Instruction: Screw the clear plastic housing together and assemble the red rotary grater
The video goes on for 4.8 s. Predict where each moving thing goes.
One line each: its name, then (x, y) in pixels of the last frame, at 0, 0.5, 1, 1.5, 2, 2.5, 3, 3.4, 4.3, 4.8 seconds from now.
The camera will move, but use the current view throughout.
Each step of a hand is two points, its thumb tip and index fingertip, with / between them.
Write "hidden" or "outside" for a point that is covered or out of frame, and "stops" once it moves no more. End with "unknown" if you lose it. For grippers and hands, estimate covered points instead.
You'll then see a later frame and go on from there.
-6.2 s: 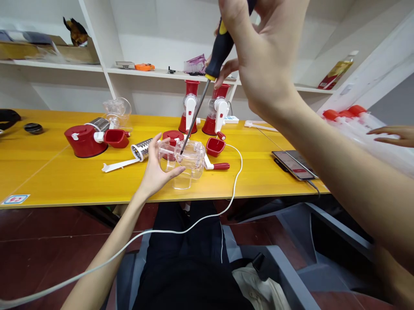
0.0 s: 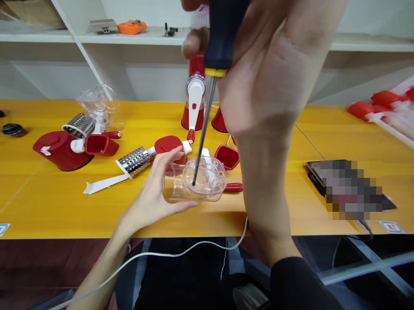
black and yellow screwdriver: (215, 74) (225, 65) (202, 88) (202, 89) (204, 88) (202, 87) (203, 86) (206, 83) (207, 85) (210, 85)
clear plastic grater housing: (194, 181) (192, 186) (192, 194) (190, 191) (188, 191) (186, 190) (191, 193) stops
left hand: (197, 203)/(182, 151) (196, 208)/(183, 178) (192, 208)/(185, 193) (190, 204)/(185, 191) (189, 202)/(184, 191) (188, 201)/(184, 190) (190, 206)/(184, 191) stops
right hand: outside outside (201, 39)/(209, 38) (202, 51)/(208, 49) (210, 46)/(210, 45) (215, 43)/(211, 41) (212, 42)/(210, 37) (221, 40)/(210, 42) (220, 41)/(213, 40) (220, 39)/(223, 31)

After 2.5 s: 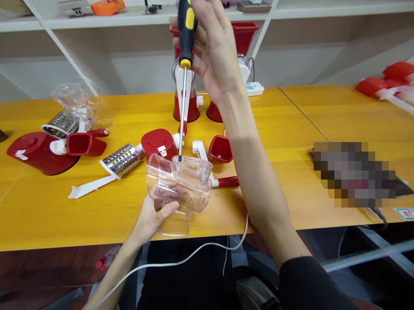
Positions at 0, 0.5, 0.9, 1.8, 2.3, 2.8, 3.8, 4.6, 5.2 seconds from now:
black and yellow screwdriver: (186, 65) (186, 63) (190, 60) (190, 62) (195, 62) stops

